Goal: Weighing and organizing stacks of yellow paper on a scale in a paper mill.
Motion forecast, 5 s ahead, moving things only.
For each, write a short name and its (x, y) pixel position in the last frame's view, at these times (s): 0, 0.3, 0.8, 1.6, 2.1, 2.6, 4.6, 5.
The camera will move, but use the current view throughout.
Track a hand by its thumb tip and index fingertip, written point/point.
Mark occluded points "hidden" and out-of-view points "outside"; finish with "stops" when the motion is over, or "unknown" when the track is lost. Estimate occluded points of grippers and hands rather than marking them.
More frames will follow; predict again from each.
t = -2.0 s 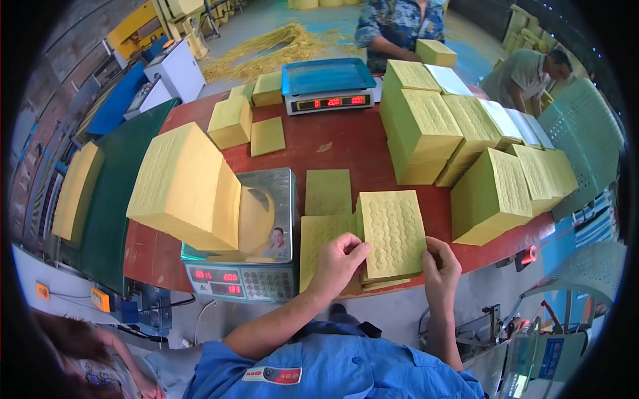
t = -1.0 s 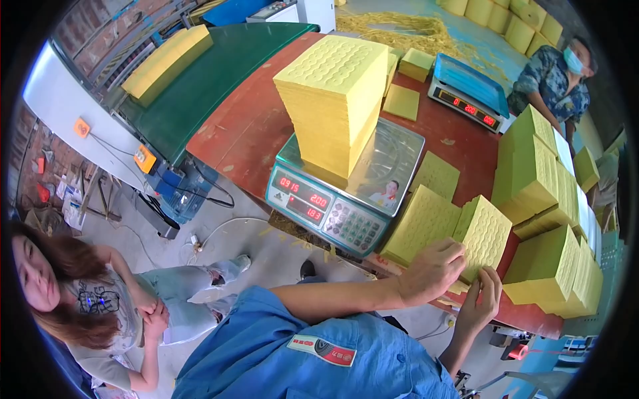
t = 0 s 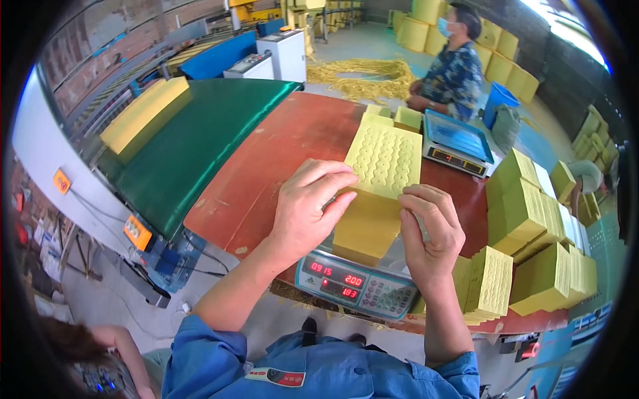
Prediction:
thin bunch of embossed yellow sheets: (383, 158) (384, 158) (379, 179) (387, 219) (497, 275) (491, 280) stops
left hand: (347, 195)/(351, 180) (352, 189)/(354, 180) (347, 212)/(352, 206) (344, 234)/(347, 231) (470, 281)/(469, 281) (475, 284)/(473, 274) (347, 264)/(356, 256) (318, 223)/(328, 214)
right hand: (407, 212)/(407, 203) (406, 203)/(406, 194) (411, 230)/(411, 221) (425, 267)/(433, 252) (506, 313)/(515, 304) (504, 305)/(509, 296) (403, 284)/(401, 276) (395, 267)/(392, 258)

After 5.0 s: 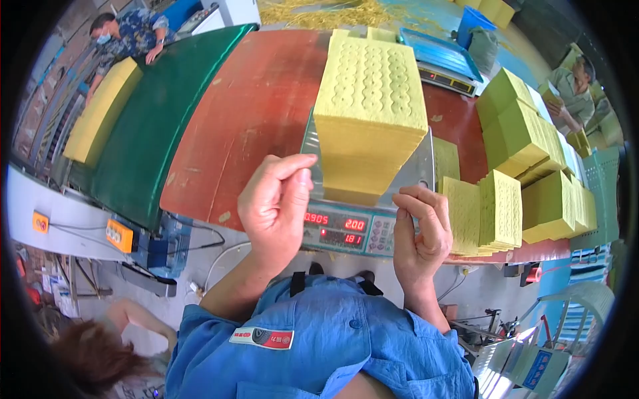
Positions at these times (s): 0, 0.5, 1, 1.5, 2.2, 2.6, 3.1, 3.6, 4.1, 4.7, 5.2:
tall stack of yellow paper: (369, 122) (365, 132) (356, 144) (361, 151) (518, 236) (536, 202) (525, 188) (508, 187) (519, 192) (536, 194) (536, 194)
left hand: (301, 174)/(311, 159) (318, 117)/(333, 115) (301, 136)/(320, 130) (315, 106)/(346, 109) (547, 210)/(536, 209) (566, 192)/(556, 193) (552, 176)/(548, 180) (531, 183)/(521, 184) (525, 191)/(517, 196) (545, 208)/(533, 188) (454, 268)/(456, 259)
right hand: (403, 209)/(400, 200) (403, 151)/(393, 140) (394, 205)/(398, 191) (389, 217)/(385, 209) (529, 275)/(521, 258) (537, 245)/(529, 233) (530, 229)/(521, 219) (506, 228)/(499, 220) (502, 238)/(499, 233) (537, 240)/(534, 233) (462, 261)/(461, 256)

